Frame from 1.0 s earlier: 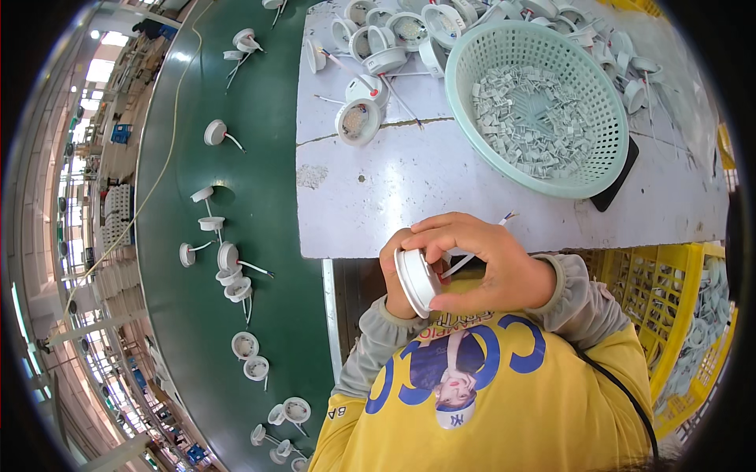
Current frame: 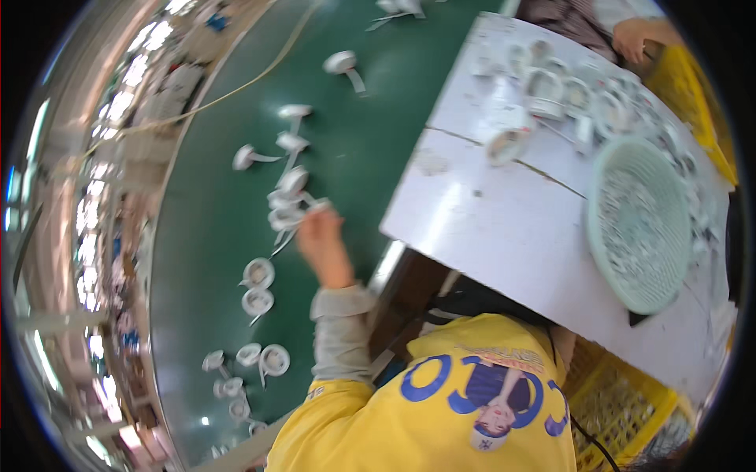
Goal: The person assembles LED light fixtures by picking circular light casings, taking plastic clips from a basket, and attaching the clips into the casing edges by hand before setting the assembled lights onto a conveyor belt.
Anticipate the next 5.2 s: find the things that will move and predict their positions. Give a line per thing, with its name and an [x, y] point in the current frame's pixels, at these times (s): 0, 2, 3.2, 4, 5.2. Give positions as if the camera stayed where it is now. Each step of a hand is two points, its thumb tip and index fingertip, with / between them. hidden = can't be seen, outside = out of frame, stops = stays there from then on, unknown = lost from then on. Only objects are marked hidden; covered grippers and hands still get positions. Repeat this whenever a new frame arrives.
white round light casing with wire: [285, 219] [409, 242] [530, 306] [525, 313] [518, 331]
left hand: [328, 214]/[324, 210] [407, 225]/[422, 204] [537, 299]/[537, 278] [529, 306]/[531, 283] [515, 305]/[518, 305]
right hand: [707, 370]/[709, 371] [618, 258]/[627, 239] [553, 295]/[558, 287] [548, 296]/[548, 289] [527, 327]/[535, 296]

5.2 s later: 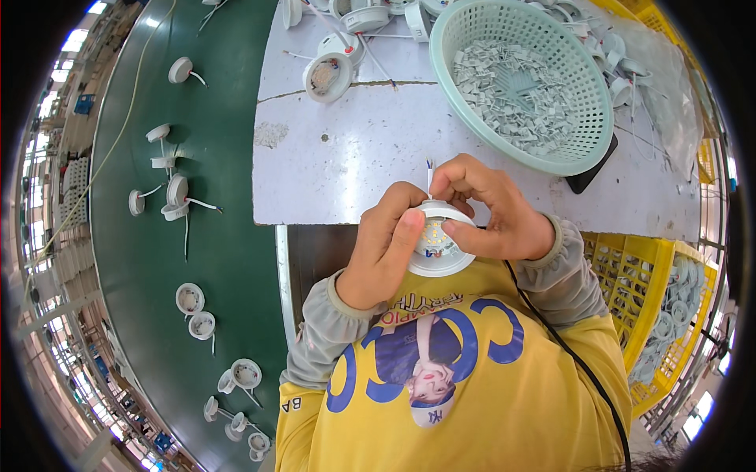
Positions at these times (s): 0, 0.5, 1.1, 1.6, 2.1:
left hand: [416, 211]/[427, 212] [412, 216]/[428, 217] [432, 224]/[433, 212] [432, 216]/[432, 205] [435, 217]/[431, 209]
right hand: [448, 232]/[440, 193] [453, 237]/[441, 204] [458, 216]/[447, 211] [467, 223]/[450, 202] [456, 225]/[449, 198]

